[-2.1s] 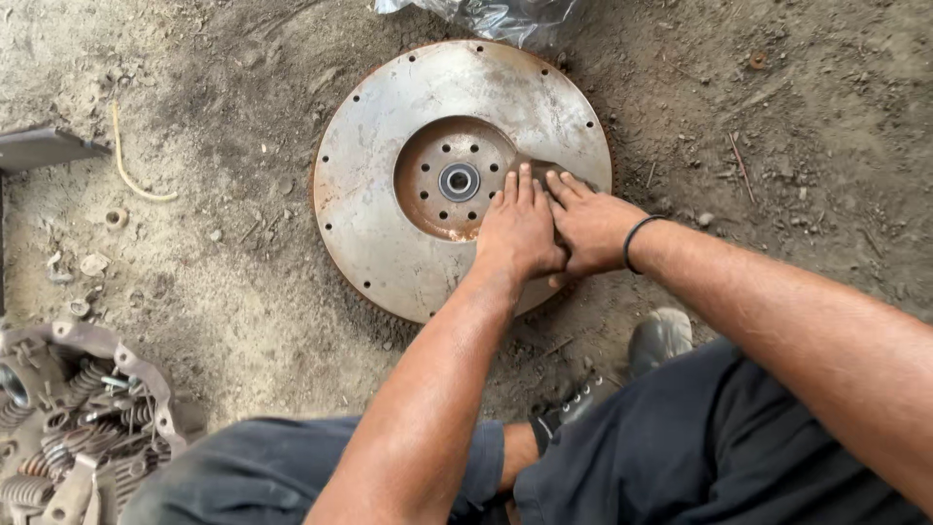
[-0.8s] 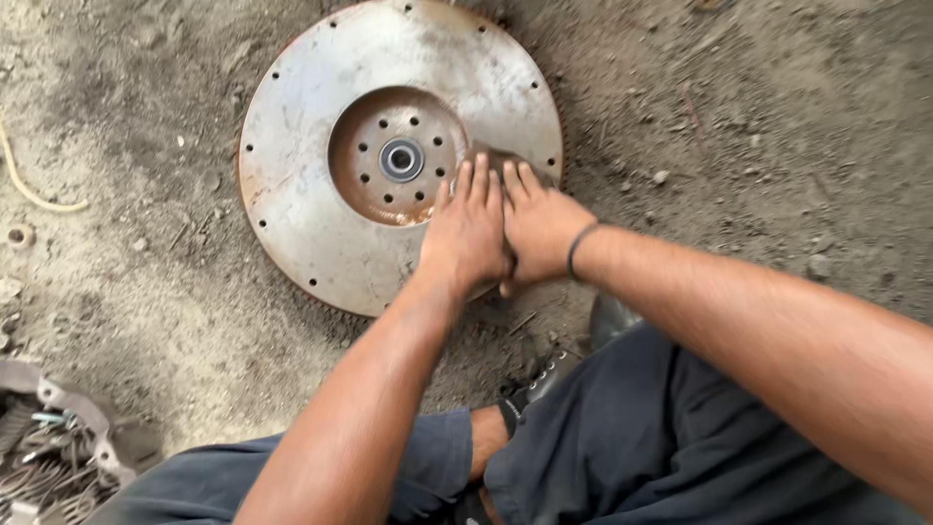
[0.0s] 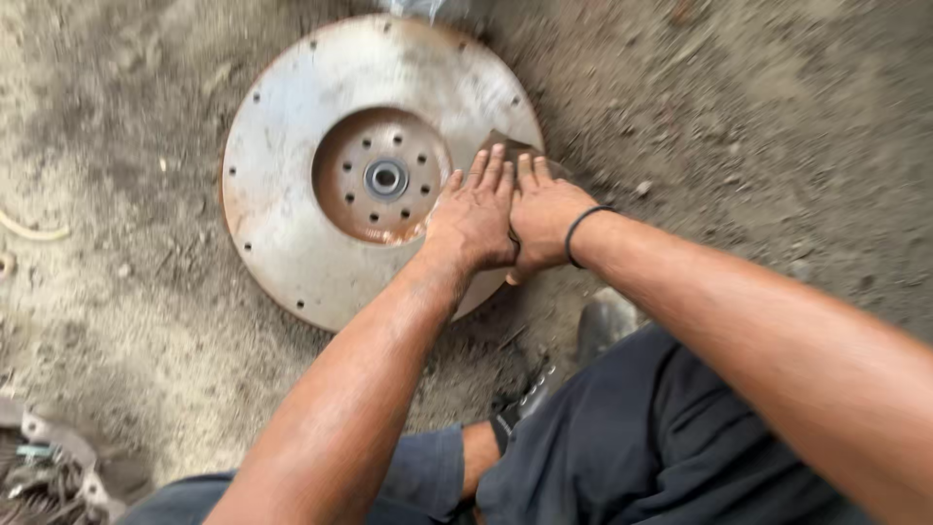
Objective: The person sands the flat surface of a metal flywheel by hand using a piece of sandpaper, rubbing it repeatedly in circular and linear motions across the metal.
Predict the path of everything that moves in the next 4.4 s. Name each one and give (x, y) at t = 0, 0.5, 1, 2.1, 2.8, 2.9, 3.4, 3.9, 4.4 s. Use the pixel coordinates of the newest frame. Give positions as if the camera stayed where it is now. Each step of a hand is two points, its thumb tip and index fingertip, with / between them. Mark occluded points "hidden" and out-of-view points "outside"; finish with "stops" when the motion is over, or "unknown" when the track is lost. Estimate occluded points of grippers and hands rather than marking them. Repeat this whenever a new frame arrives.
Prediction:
brown sandpaper sheet: (510, 178) (506, 225) (506, 253) (466, 238) (456, 239) (458, 231) (476, 241) (474, 298) (493, 239)
left hand: (515, 253)/(504, 160) (483, 313)/(503, 202) (495, 337)/(499, 221) (471, 308)/(456, 208) (468, 290)/(436, 200) (473, 295)/(436, 198) (486, 309)/(461, 211) (491, 374)/(470, 270) (501, 327)/(474, 217)
right hand: (519, 286)/(525, 189) (502, 325)/(517, 224) (506, 354)/(512, 238) (484, 337)/(477, 234) (473, 323)/(452, 217) (475, 324)/(456, 211) (498, 331)/(484, 230) (507, 388)/(485, 294) (509, 318)/(500, 227)

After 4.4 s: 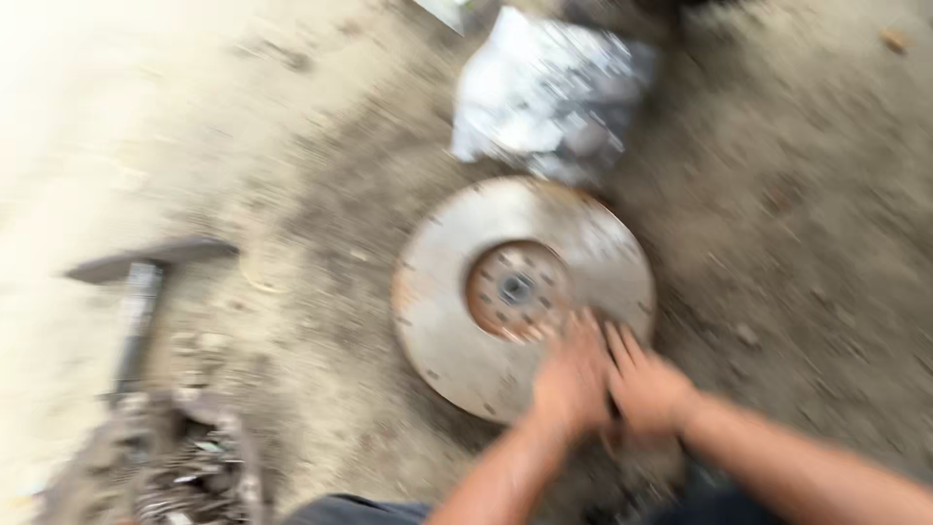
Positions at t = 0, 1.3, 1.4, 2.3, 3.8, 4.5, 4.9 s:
brown sandpaper sheet: (604, 357) (600, 332) (598, 364) (585, 386) (640, 349) (627, 311) (600, 366)
left hand: (603, 438)/(590, 335) (602, 387)/(590, 304) (597, 421)/(587, 340) (582, 447)/(582, 361) (635, 300)/(617, 311) (674, 265)/(636, 221) (643, 333)/(606, 286)
right hand: (609, 432)/(610, 349) (610, 416)/(611, 323) (612, 455)/(606, 359) (600, 476)/(595, 391) (684, 222)/(681, 212) (697, 211)/(682, 210) (729, 211)/(708, 205)

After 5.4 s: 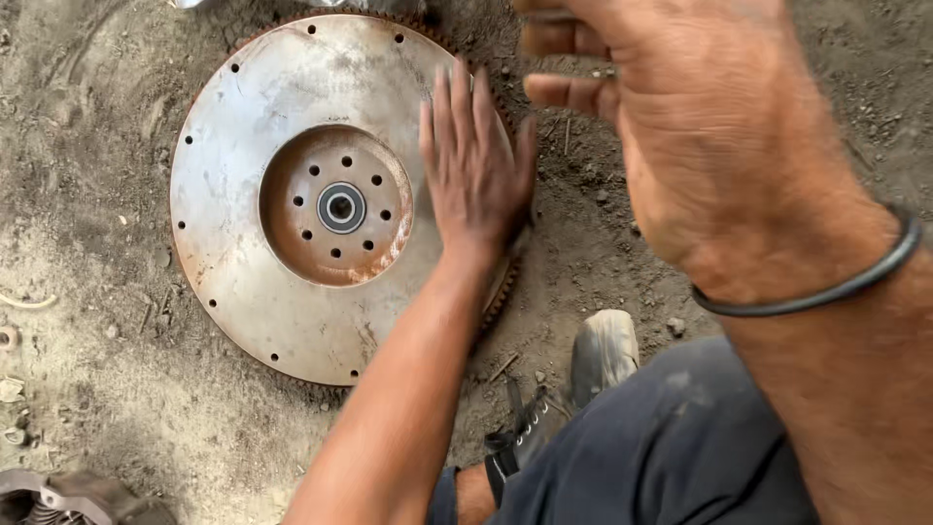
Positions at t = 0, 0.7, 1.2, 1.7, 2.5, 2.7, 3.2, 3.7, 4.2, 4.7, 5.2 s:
brown sandpaper sheet: (474, 211) (453, 241) (459, 191) (464, 214) hidden hidden hidden hidden (447, 318) (455, 215) (463, 246)
left hand: (529, 123)/(471, 70) (499, 160)/(460, 118) (488, 135)/(474, 104) (488, 135)/(459, 123) (622, 49)/(588, 21) (581, 46)/(545, 18) (284, 196)/(239, 169) (330, 187)/(282, 141) (482, 251)/(451, 220) (475, 120)/(446, 91) (492, 178)/(479, 143)
right hand: (587, 34)/outside (655, 43)/(608, 25) outside/(479, 25) (510, 192)/(514, 149) outside outside unknown

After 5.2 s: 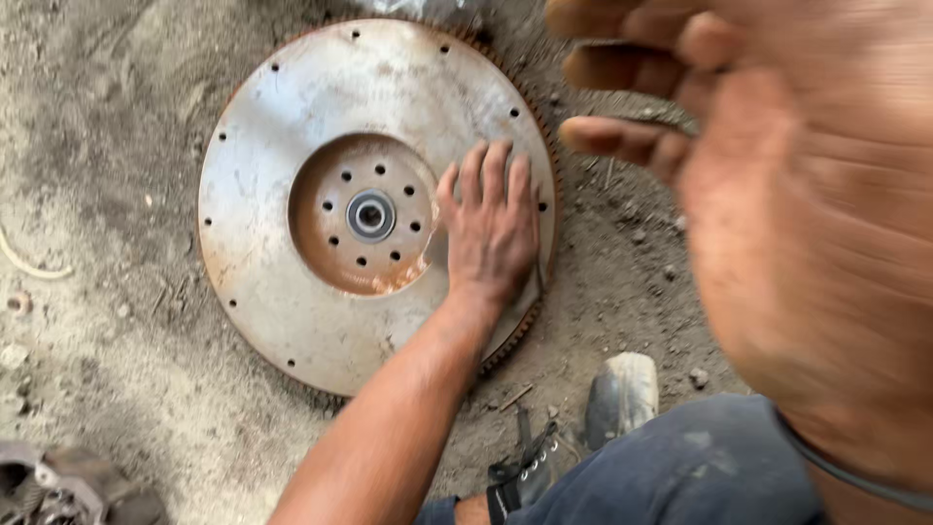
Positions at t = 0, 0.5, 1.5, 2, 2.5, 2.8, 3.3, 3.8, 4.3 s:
brown sandpaper sheet: (488, 262) (480, 334) (487, 252) (478, 260) (458, 154) (451, 227) (471, 160) (497, 312) (465, 177)
left hand: (528, 196)/(519, 159) (531, 273)/(521, 241) (417, 213)/(416, 216) (466, 300)/(454, 239) (463, 209)/(440, 143) (468, 276)/(427, 208) (485, 231)/(447, 141) (528, 403)/(469, 288) (489, 252)/(448, 153)
right hand: (765, 69)/(660, 51) (847, 88)/(753, 127) (520, 146)/(493, 141) (496, 298)/(481, 234) (513, 203)/(473, 136) (509, 274)/(457, 209) (512, 215)/(481, 148) (532, 380)/(502, 299) (502, 226)/(481, 153)

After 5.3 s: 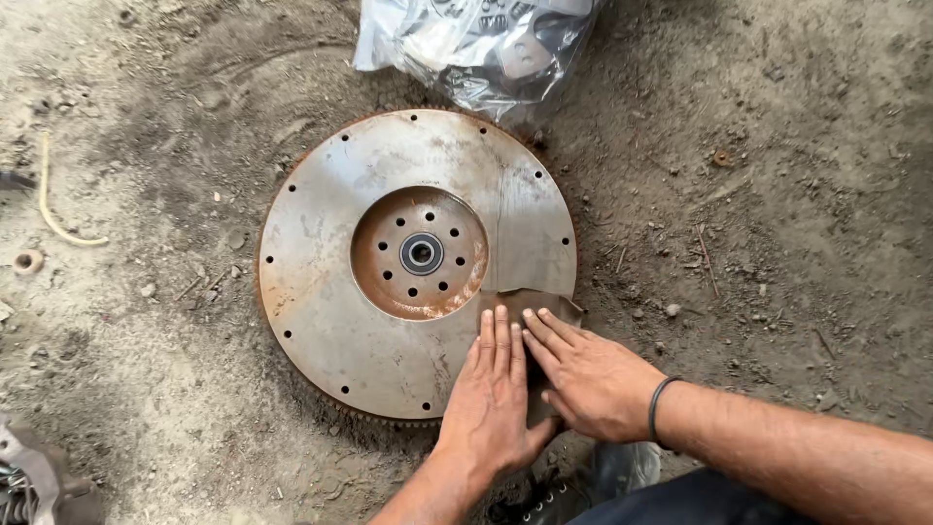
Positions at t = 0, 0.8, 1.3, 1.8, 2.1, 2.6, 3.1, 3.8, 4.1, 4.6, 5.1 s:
brown sandpaper sheet: (531, 338) (532, 336) (521, 232) (521, 232) (525, 246) (536, 209) (539, 337) (541, 314) (533, 276) (532, 305) (510, 159)
left hand: (549, 410)/(509, 317) (550, 414)/(515, 315) (517, 286)/(508, 211) (514, 286)/(505, 215) (520, 305)/(509, 228) (542, 280)/(527, 197) (563, 427)/(528, 318) (561, 388)/(524, 293) (552, 344)/(515, 252) (546, 372)/(520, 285) (516, 209)/(498, 144)
right hand: (549, 398)/(532, 329) (552, 399)/(538, 325) (537, 277)/(526, 212) (534, 287)/(524, 222) (534, 301)/(526, 233) (556, 261)/(545, 203) (570, 409)/(543, 331) (569, 369)/(541, 298) (561, 333)/(535, 262) (558, 367)/(537, 293) (524, 202)/(514, 151)

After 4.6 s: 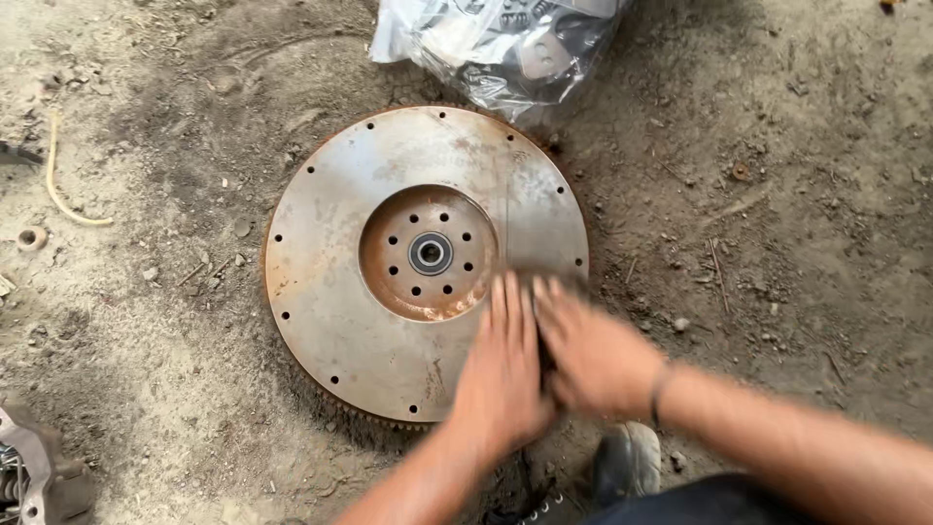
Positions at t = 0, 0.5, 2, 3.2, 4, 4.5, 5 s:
brown sandpaper sheet: (536, 314) (523, 165) (529, 271) (499, 349) (498, 346) (508, 329) (522, 295)
left hand: (548, 383)/(527, 293) (525, 215)/(511, 149) (527, 341)/(512, 248) (468, 431)/(460, 352) (282, 323)/(258, 332) (296, 327)/(286, 334) (355, 376)/(345, 380)
right hand: (559, 378)/(542, 301) (534, 209)/(527, 157) (545, 324)/(533, 256) (493, 414)/(507, 348) (487, 434)/(506, 354) (494, 405)/(513, 335) (501, 366)/(527, 302)

